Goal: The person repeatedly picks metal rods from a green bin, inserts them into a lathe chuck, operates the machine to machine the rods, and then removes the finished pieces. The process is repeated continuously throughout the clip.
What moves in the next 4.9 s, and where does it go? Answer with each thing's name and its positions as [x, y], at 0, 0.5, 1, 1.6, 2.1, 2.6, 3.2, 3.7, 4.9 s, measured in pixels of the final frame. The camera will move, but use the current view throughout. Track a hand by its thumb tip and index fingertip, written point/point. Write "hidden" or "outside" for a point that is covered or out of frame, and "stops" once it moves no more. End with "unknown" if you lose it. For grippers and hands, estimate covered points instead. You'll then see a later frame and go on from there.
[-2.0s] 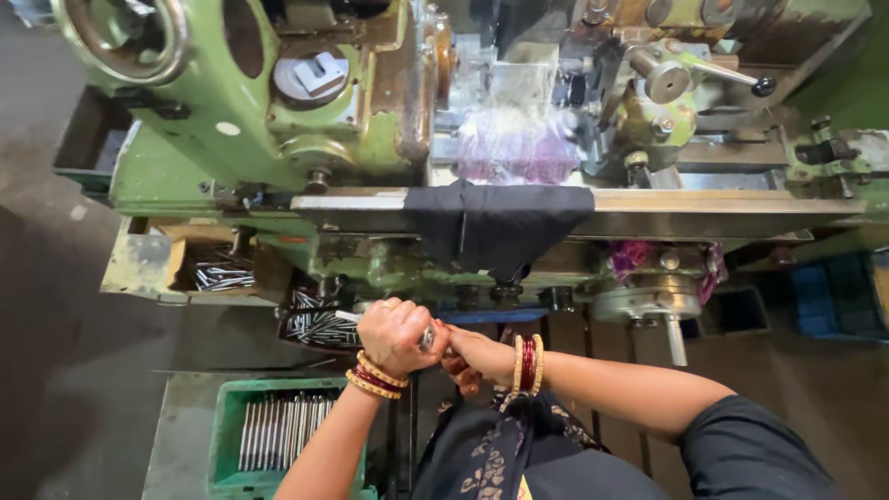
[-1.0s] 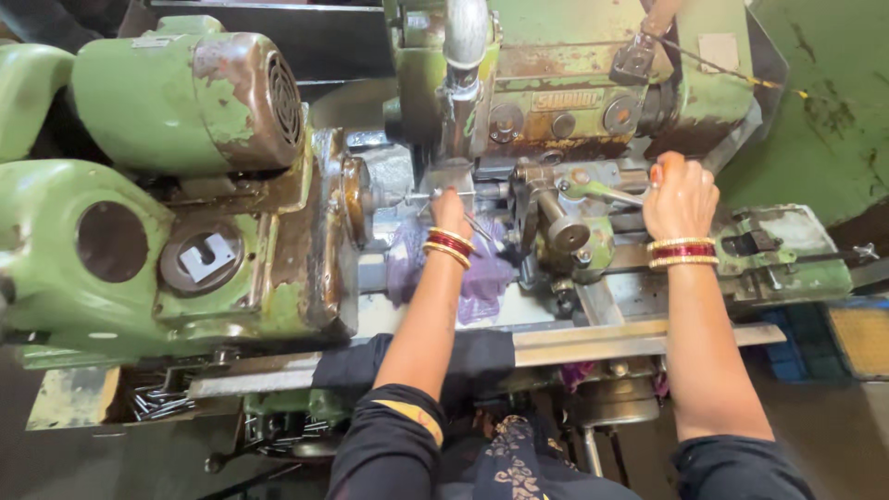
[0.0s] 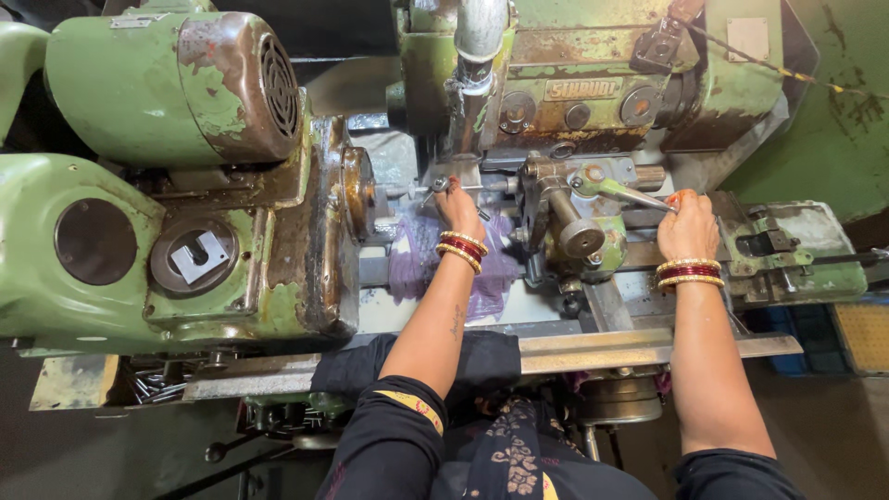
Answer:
tailstock lever with black knob: [636, 196] [639, 198] [624, 209] [637, 196] [635, 196] [647, 193] stops
steel rod: [479, 186] [478, 189] [458, 197] [450, 216] [447, 212] [367, 258] [160, 377] [286, 499] outside
steel rod: [472, 207] [472, 209] [437, 202] [446, 195] [453, 188] [449, 188] [449, 188] hidden hidden
metal drive dog clamp: [439, 185] [435, 186] [419, 182] [412, 192] [421, 188] [414, 193] [414, 193] hidden hidden
metal drive dog clamp: [413, 190] [413, 190] [423, 180] hidden hidden hidden [141, 388] outside outside
small metal key wrench: hidden hidden hidden hidden hidden hidden hidden [350, 487] [358, 440]
left hand: [452, 180]/[456, 178] [448, 178]/[452, 177] [431, 168]/[434, 171] [416, 175]/[427, 179] [420, 179]/[420, 177] [485, 199]/[463, 210] [177, 358]/[137, 369] [313, 464]/[286, 461] outside
right hand: [673, 209]/[673, 201] [674, 212]/[674, 201] [660, 224]/[664, 227] [673, 202]/[674, 199] [668, 217]/[672, 197] [762, 363]/[759, 359] [561, 389]/[559, 374] [319, 434]/[322, 443] [347, 423]/[353, 424]

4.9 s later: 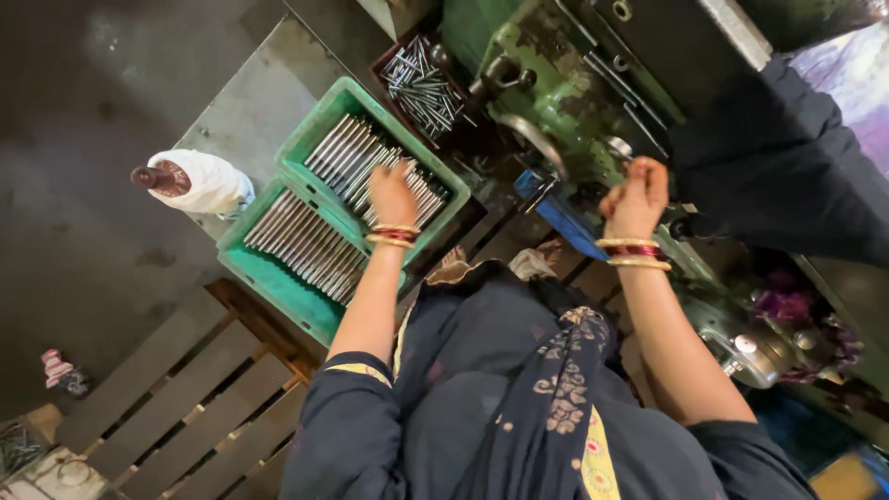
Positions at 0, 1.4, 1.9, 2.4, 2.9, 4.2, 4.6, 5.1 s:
steel rod: hidden [337, 253] [457, 162] [521, 199] [539, 182] [426, 190] [422, 198] [411, 184]
metal drive dog clamp: [620, 149] [597, 167] [542, 145] [551, 151] [550, 180] [428, 187] [423, 195] [413, 182]
small metal key wrench: [628, 169] [601, 187] [552, 208] [566, 175] [553, 208] [668, 246] [664, 245] [664, 238]
left hand: [401, 175]/[406, 161] [350, 270]/[342, 262] [464, 168]/[472, 139] [544, 168]/[550, 143] [555, 207]/[566, 175] [458, 177]/[427, 190] [456, 181]/[421, 199] [446, 169]/[410, 188]
right hand: [644, 145]/[637, 152] [614, 174]/[605, 181] [557, 148]/[548, 161] [588, 163]/[581, 171] [560, 182]/[555, 213] [670, 243]/[650, 245] [666, 240]/[646, 244] [666, 233]/[646, 238]

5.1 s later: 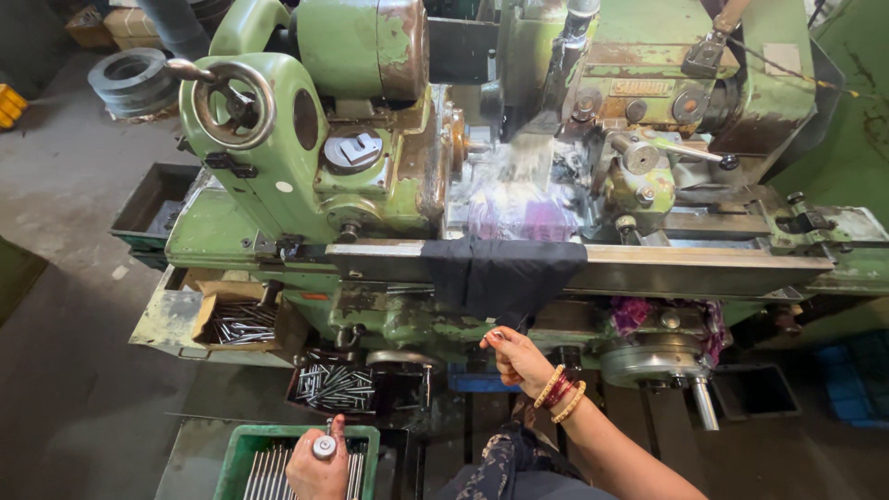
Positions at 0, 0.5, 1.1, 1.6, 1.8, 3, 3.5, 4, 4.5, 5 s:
steel rod: hidden hidden hidden hidden [525, 141] [538, 146] [535, 148] [536, 146] [528, 162] [525, 169]
steel rod: [324, 447] [326, 443] [346, 433] [382, 402] [408, 378] [546, 149] [548, 154] [545, 149] [536, 165] [532, 142]
metal drive dog clamp: [324, 444] [326, 440] [345, 431] [382, 402] [407, 379] [530, 135] [522, 137] [516, 132] [509, 147] [503, 141]
left hand: [340, 417]/[326, 450] [341, 415]/[326, 446] [361, 410]/[345, 439] [396, 389]/[378, 412] [422, 367]/[403, 388] [534, 137]/[536, 140] [526, 140]/[528, 146] [517, 130]/[522, 139] [509, 138]/[515, 150] [501, 139]/[507, 141]
right hand: [493, 334]/[489, 346] [491, 332]/[488, 344] [499, 336]/[496, 348] [503, 344]/[502, 355] [492, 345]/[490, 356] [721, 168]/[715, 160] [722, 160]/[715, 155] [719, 159]/[712, 165] [715, 164]/[717, 166] [707, 174]/[712, 179]

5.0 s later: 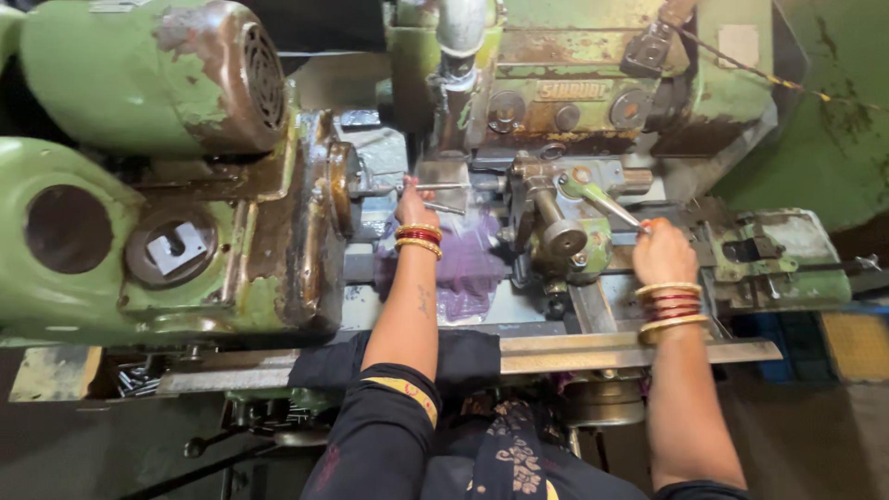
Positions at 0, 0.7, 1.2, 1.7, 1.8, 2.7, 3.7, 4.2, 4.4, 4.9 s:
steel rod: [438, 207] [355, 233] [240, 268] [276, 468] [269, 488] outside hidden hidden hidden hidden
metal drive dog clamp: [400, 199] [324, 231] [218, 278] [275, 468] [269, 486] [322, 447] [352, 439] [285, 485] [273, 497] outside
small metal key wrench: hidden hidden hidden [301, 447] [292, 462] hidden hidden outside outside outside
left hand: [404, 171]/[414, 173] [471, 184]/[452, 190] [256, 282]/[224, 280] [285, 467]/[259, 463] [280, 485]/[254, 480] outside outside outside outside/[268, 478] outside
right hand: [646, 227]/[652, 228] [763, 378]/[774, 373] [603, 398]/[617, 393] [311, 443]/[306, 445] [291, 453]/[289, 464] [340, 427]/[346, 427] [377, 426]/[382, 432] [314, 473]/[318, 489] [309, 477]/[308, 497] [288, 493]/outside

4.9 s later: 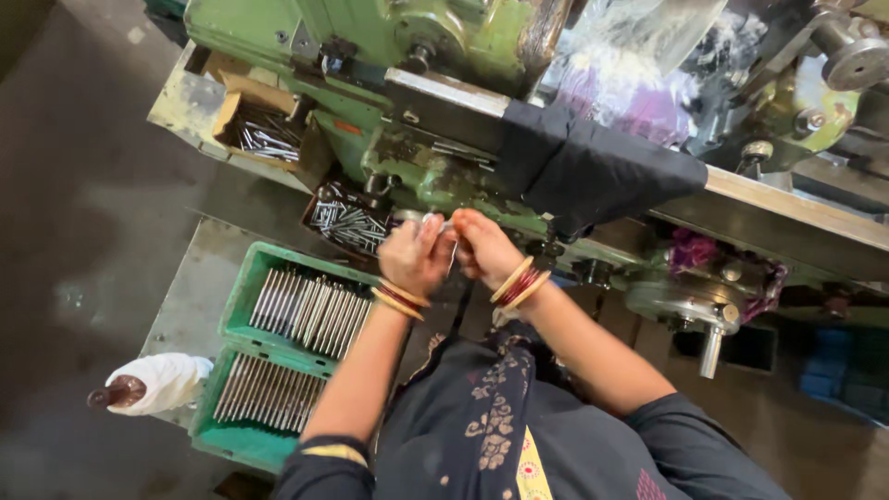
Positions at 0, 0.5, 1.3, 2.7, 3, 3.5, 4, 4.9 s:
steel rod: [424, 233] [386, 236] [404, 216] [379, 278] [378, 277] [387, 279] [415, 270] [614, 137]
metal drive dog clamp: [439, 226] [419, 254] [428, 248] [380, 276] [378, 275] [388, 277] [416, 267] [617, 134]
small metal key wrench: [454, 250] [453, 247] [450, 242] [552, 239] [554, 239] [557, 247] [557, 256] hidden
left hand: [455, 236]/[443, 215] [447, 238]/[427, 244] [455, 229]/[436, 239] [401, 255]/[381, 279] [399, 255]/[379, 277] [408, 257]/[389, 276] [436, 252]/[415, 267] [648, 113]/[615, 126]
right hand: [455, 216]/[455, 233] [439, 247]/[436, 273] [451, 238]/[441, 261] [548, 235]/[541, 247] [549, 237]/[542, 250] [553, 242]/[547, 254] [549, 252]/[545, 264] [681, 123]/[671, 126]

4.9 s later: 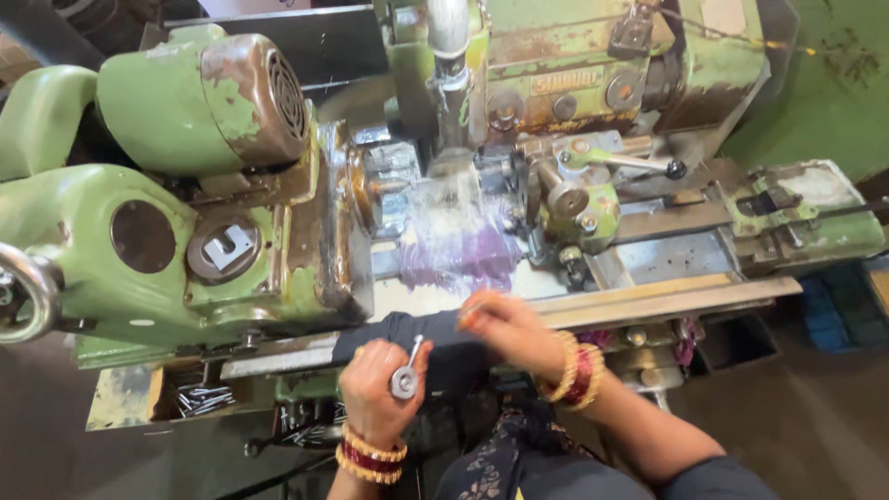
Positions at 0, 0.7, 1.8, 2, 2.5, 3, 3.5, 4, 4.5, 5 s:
steel rod: hidden [472, 173] [474, 172] [474, 172] [472, 173] [465, 188] [469, 207] [453, 199] [447, 196] [440, 197]
steel rod: [404, 383] [465, 190] [474, 188] [473, 190] [471, 192] [465, 204] [458, 197] [456, 186] [452, 181] [451, 179]
metal drive dog clamp: [406, 379] [443, 177] [440, 172] [440, 173] [442, 171] [431, 185] [429, 191] [420, 184] stops
metal drive dog clamp: hidden [418, 181] [418, 181] [418, 181] [419, 182] [429, 188] [426, 206] [419, 203] hidden hidden
left hand: [426, 343]/[400, 375] [452, 162]/[451, 165] [450, 165]/[452, 164] [450, 164]/[452, 163] [449, 161]/[453, 167] [435, 166]/[441, 175] [434, 177]/[440, 187] [422, 171]/[432, 173] stops
right hand: [469, 319]/[466, 320] [660, 167]/[658, 152] [665, 165]/[666, 158] [665, 164]/[665, 159] [665, 164]/[665, 166] [660, 162]/[663, 168] [664, 159]/[663, 161] [665, 158]/[665, 161] [657, 175]/[659, 170] [699, 178]/[686, 162]

